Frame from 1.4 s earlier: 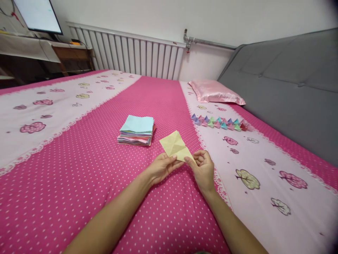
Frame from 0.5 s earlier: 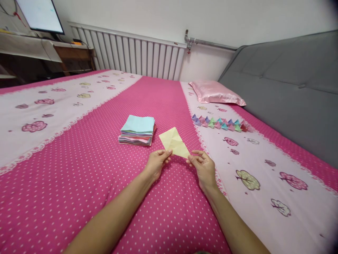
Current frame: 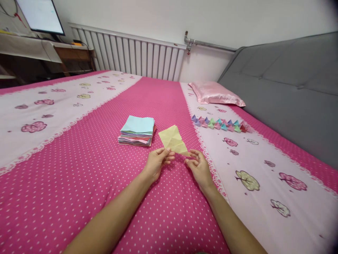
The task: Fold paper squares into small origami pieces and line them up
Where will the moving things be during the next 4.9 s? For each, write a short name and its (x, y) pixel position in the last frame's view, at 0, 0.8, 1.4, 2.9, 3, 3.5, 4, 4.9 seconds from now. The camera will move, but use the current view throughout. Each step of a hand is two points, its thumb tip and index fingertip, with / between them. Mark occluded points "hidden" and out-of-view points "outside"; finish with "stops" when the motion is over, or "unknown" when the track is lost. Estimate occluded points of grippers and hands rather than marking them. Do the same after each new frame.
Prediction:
yellow origami paper: (173, 140) (186, 153) (181, 148) (183, 152) (183, 152) (180, 151) (180, 153) (186, 163)
left hand: (172, 149)/(171, 151) (177, 158)/(178, 149) (178, 157)/(179, 152) (185, 163)/(184, 163) (185, 163)/(184, 163) (183, 160)/(182, 160) (177, 152)/(178, 152) (180, 157)/(181, 158)
right hand: (186, 158)/(191, 151) (188, 162)/(186, 155) (186, 160)/(184, 157) (183, 161)/(181, 158) (184, 160)/(182, 158) (198, 155)/(193, 161) (195, 161)/(190, 163) (194, 158)/(191, 152)

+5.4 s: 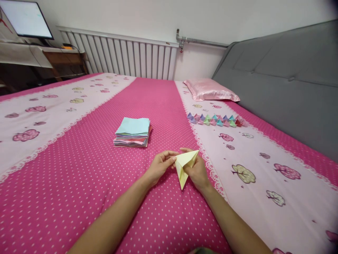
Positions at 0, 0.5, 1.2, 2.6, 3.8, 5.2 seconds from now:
yellow origami paper: (184, 166) (182, 164) (180, 163) (176, 167) (172, 167) (175, 166)
left hand: (178, 157)/(179, 156) (189, 172)/(187, 153) (177, 164)/(181, 154) (173, 169)/(171, 157) (173, 169)/(169, 157) (167, 168)/(171, 167)
right hand: (179, 162)/(181, 150) (185, 162)/(181, 153) (183, 161)/(181, 157) (181, 171)/(177, 160) (175, 169)/(171, 154) (181, 170)/(178, 148)

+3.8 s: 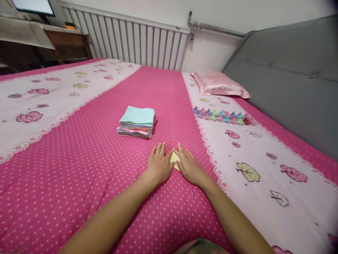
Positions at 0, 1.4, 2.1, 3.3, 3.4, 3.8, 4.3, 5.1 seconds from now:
left hand: (175, 161)/(172, 149) (169, 160)/(173, 159) (172, 165)/(173, 158) (173, 157)/(172, 162) (172, 157)/(170, 162) (168, 157)/(167, 158) (174, 158)/(172, 156) (165, 161)/(171, 157)
right hand: (177, 161)/(174, 146) (183, 163)/(182, 141) (187, 163)/(181, 152) (185, 161)/(182, 156) (184, 158)/(183, 157) (183, 155)/(184, 154) (179, 157)/(180, 155) (192, 159)/(181, 154)

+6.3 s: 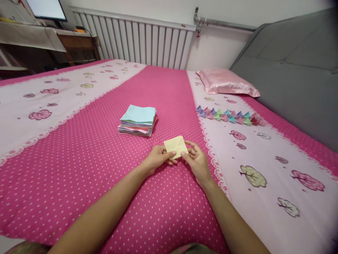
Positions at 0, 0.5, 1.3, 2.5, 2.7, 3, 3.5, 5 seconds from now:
left hand: (180, 153)/(179, 155) (183, 157)/(181, 157) (181, 155)/(182, 158) (173, 149)/(179, 151) (173, 145)/(180, 151) (171, 142)/(178, 146) (177, 150)/(182, 158) (181, 158)/(182, 157)
right hand: (182, 152)/(185, 141) (184, 151)/(187, 140) (184, 154)/(180, 151) (179, 159)/(172, 154) (174, 162)/(170, 158) (180, 158)/(181, 159) (183, 152)/(183, 150) (183, 152)/(184, 148)

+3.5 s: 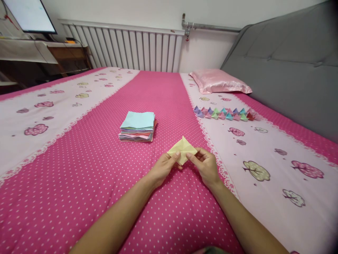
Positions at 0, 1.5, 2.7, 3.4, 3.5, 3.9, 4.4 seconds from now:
yellow origami paper: (182, 150) (184, 152) (178, 155) (177, 156) (177, 156) (177, 157) (184, 157)
left hand: (182, 153)/(187, 160) (186, 161)/(186, 159) (181, 154)/(183, 158) (182, 156)/(180, 160) (181, 156)/(180, 160) (183, 157)/(180, 162) (183, 156)/(180, 154)

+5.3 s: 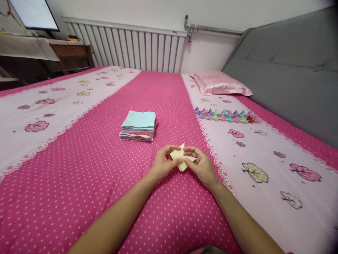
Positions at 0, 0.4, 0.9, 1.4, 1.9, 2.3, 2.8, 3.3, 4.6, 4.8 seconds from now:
yellow origami paper: (182, 157) (181, 161) (181, 163) (184, 157) (185, 159) (185, 161) (187, 165) (189, 162) (182, 155) (186, 153)
left hand: (184, 159)/(180, 151) (182, 159)/(175, 154) (181, 161)/(177, 151) (183, 156)/(177, 144) (184, 157)/(180, 147) (182, 158)/(183, 155) (183, 160)/(183, 162) (183, 158)/(183, 163) (185, 163)/(183, 169) (187, 163)/(186, 172)
right hand: (184, 158)/(184, 150) (182, 160)/(186, 150) (181, 162)/(184, 151) (187, 157)/(188, 152) (184, 158)/(181, 152) (186, 158)/(182, 158) (185, 161)/(182, 162) (189, 158)/(187, 158) (187, 158)/(188, 146) (187, 158)/(189, 145)

